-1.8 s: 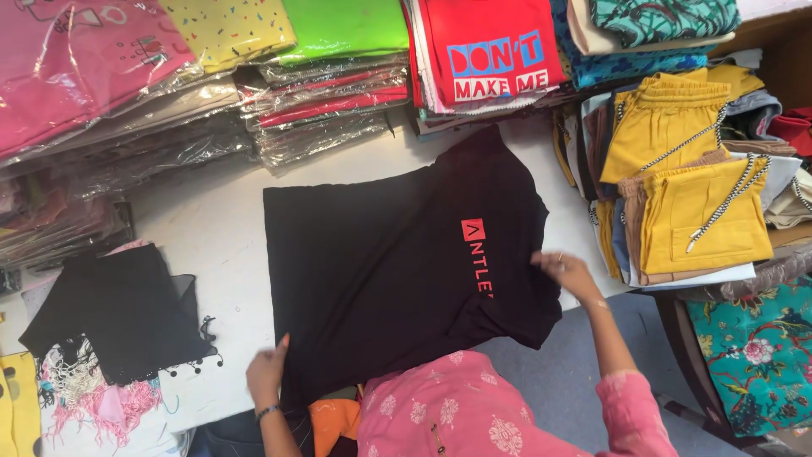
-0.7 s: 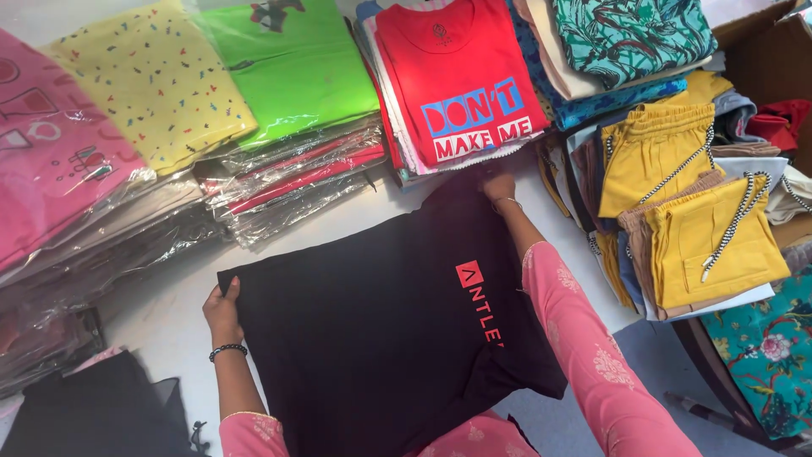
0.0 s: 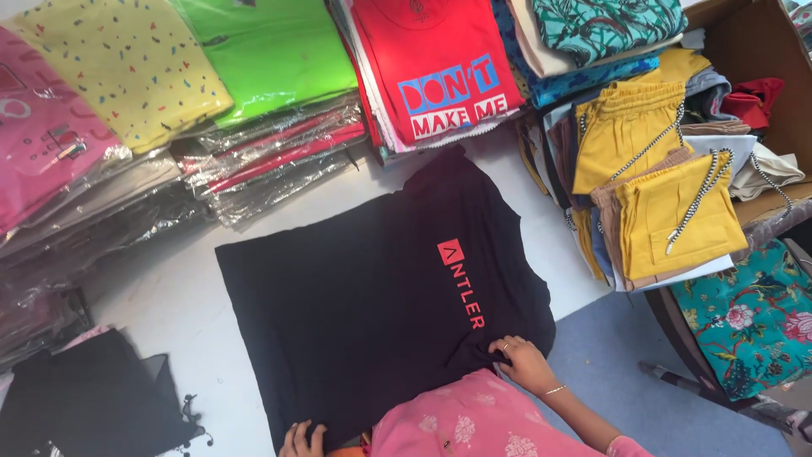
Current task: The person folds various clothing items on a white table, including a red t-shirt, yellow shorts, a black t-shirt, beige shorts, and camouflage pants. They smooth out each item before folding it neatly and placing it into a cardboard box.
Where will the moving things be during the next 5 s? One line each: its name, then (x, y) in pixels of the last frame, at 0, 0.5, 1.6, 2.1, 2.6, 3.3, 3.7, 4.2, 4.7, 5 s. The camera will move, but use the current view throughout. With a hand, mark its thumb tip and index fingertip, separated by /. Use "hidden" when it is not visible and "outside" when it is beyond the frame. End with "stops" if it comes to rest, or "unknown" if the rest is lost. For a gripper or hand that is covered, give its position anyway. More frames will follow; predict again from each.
black t-shirt with red logo: (381, 305) (381, 296) (371, 287) (375, 297) (373, 295) (375, 257) (362, 255) (353, 269) (375, 263) (359, 269)
left hand: (323, 420)/(318, 413) (292, 444)/(293, 431) (261, 422)/(236, 405) (269, 398)/(247, 386) (273, 406)/(255, 416) (243, 239)/(217, 234) (198, 233)/(181, 241) (269, 376)/(255, 360) (293, 373)/(269, 349) (275, 381)/(254, 373)
right hand: (494, 371)/(485, 330) (525, 368)/(500, 336) (541, 313)/(544, 295) (505, 276)/(525, 281) (515, 286)/(529, 268) (457, 156)/(473, 149) (464, 132)/(469, 121) (526, 256)/(529, 258) (491, 239)/(501, 219) (451, 214)/(459, 204)

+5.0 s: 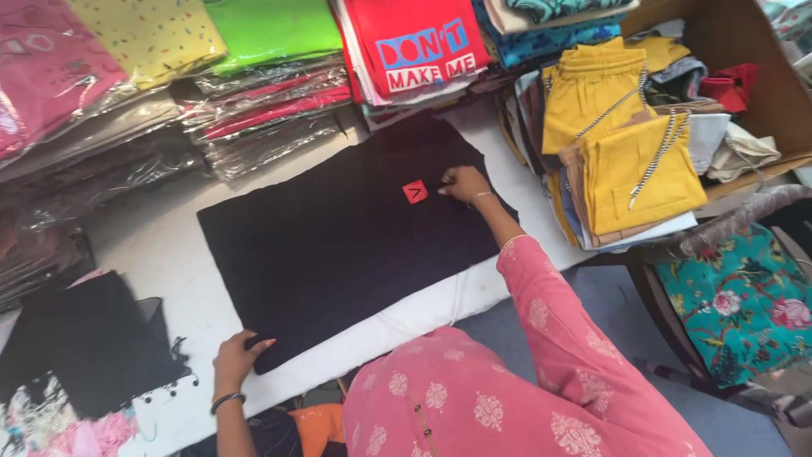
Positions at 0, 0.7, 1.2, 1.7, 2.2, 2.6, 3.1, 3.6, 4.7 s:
black t-shirt with red logo: (355, 241) (365, 238) (369, 229) (366, 234) (374, 228) (370, 253) (370, 263) (374, 259) (385, 245)
left hand: (273, 341)/(255, 333) (266, 354)/(259, 350) (424, 228)/(408, 225) (292, 204)/(279, 188) (246, 237)/(242, 224) (243, 269)/(236, 259) (234, 270)/(234, 265) (236, 269)/(239, 264) (251, 262)/(221, 255)
right hand: (443, 193)/(452, 185) (510, 227)/(516, 217) (439, 196)/(449, 188) (455, 131)/(463, 122) (458, 150)/(460, 147) (447, 181)/(455, 163) (475, 219)/(462, 215) (476, 155)/(479, 162) (448, 217)/(441, 208)

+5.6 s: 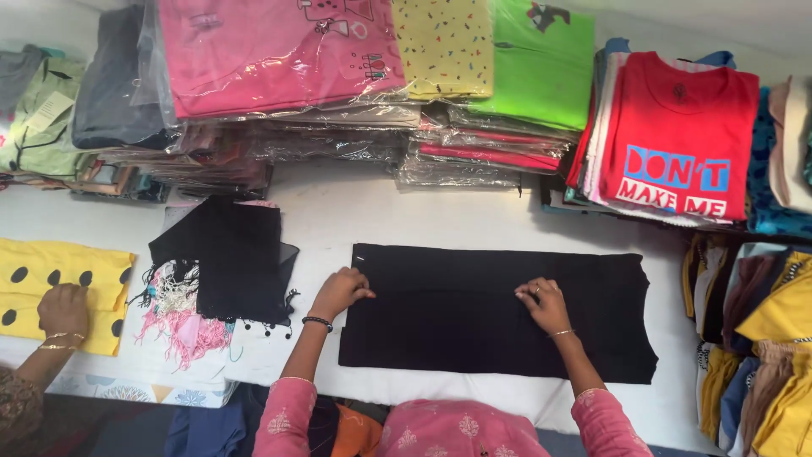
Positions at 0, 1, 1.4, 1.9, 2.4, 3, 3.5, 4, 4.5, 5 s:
black t-shirt with red logo: (497, 312) (502, 307) (487, 310) (550, 328) (564, 307) (616, 339) (524, 353) (510, 338) (498, 367) (524, 331)
left hand: (369, 288)/(366, 284) (364, 329)/(351, 325) (403, 336)/(393, 330) (634, 395)/(636, 379) (611, 387)/(624, 353) (551, 369)/(560, 357) (455, 283)/(464, 273) (462, 373)/(461, 374) (460, 290)/(456, 281) (500, 374)/(508, 343)
right hand: (519, 293)/(519, 289) (350, 267)/(370, 270) (375, 261)/(384, 248) (608, 294)/(608, 290) (610, 265)/(639, 252) (664, 307)/(664, 280) (609, 292)/(609, 284) (559, 372)/(577, 366) (550, 303)/(556, 304) (505, 355)/(514, 325)

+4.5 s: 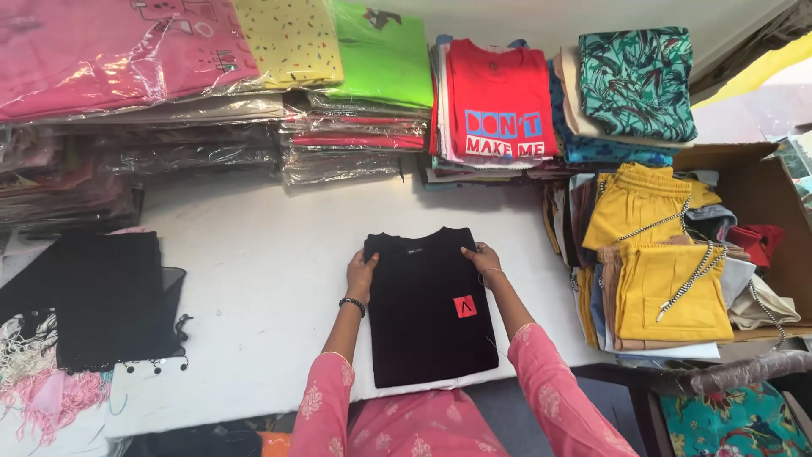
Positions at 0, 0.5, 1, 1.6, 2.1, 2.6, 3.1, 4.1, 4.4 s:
black t-shirt with red logo: (429, 308) (442, 262) (442, 262) (431, 266) (432, 266) (432, 268) (428, 262) (420, 248) (289, 205)
black fringed scarf: (101, 298) (101, 298) (101, 298) (101, 298) (101, 298) (77, 250) (36, 246) (81, 268) (81, 268)
left hand: (380, 252)/(375, 247) (432, 315)/(433, 285) (407, 238)/(392, 216) (389, 275)/(371, 273) (317, 266)/(297, 258) (111, 267)/(89, 254) (52, 277)/(24, 280) (386, 260)/(371, 238) (250, 230)/(233, 206)
right hand: (462, 246)/(467, 248) (433, 298)/(435, 270) (466, 220)/(480, 199) (454, 250)/(477, 233) (460, 258)/(483, 244) (462, 260)/(485, 251) (454, 251)/(476, 241) (444, 239)/(439, 221) (330, 189)/(323, 172)

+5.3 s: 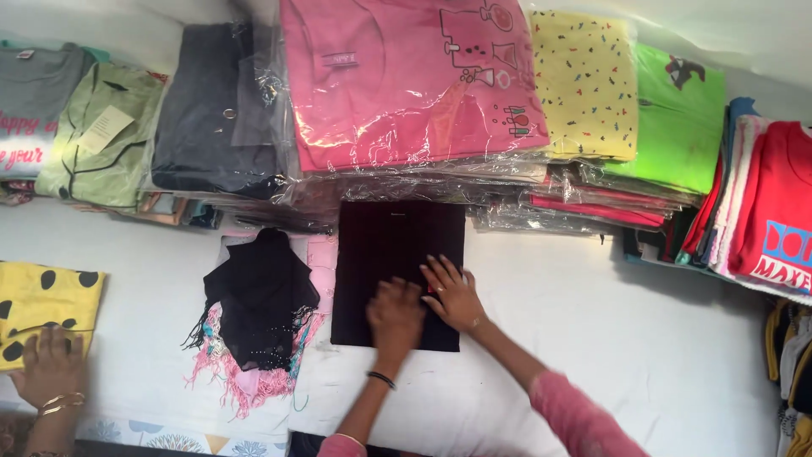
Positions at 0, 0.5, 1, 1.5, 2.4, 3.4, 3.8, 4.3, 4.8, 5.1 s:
left hand: (416, 312)/(404, 290) (466, 366)/(472, 342) (497, 380)/(514, 362) (600, 433)/(609, 430) (634, 447)/(644, 444) outside unknown
right hand: (429, 296)/(430, 263) (456, 281)/(461, 252) (572, 425)/(567, 400) outside outside outside unknown

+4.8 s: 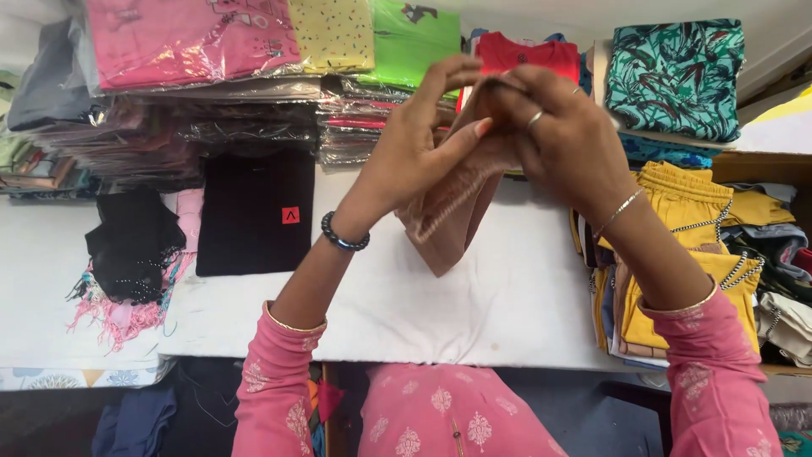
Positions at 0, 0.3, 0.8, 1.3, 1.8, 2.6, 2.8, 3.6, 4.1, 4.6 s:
beige cargo shorts: (454, 197) (478, 147) (496, 124) (508, 188) (451, 266) (444, 277) (444, 274) (447, 272) (450, 239) (435, 275)
left hand: (472, 133)/(467, 71) (444, 172)/(421, 120) (437, 215)/(425, 167) (332, 218)/(335, 205) (311, 305)/(324, 295) (328, 256)/(316, 248) (320, 256)/(317, 251) (327, 248)/(327, 243) (309, 267)/(314, 258) (335, 261)/(326, 234)
right hand: (519, 133)/(495, 108) (555, 93)/(560, 8) (576, 58)/(550, 31) (633, 107)/(631, 97) (594, 294)/(567, 284) (532, 249)/(539, 238) (536, 244)/(545, 239) (550, 243)/(549, 232) (574, 266)/(561, 260) (525, 249)/(515, 230)

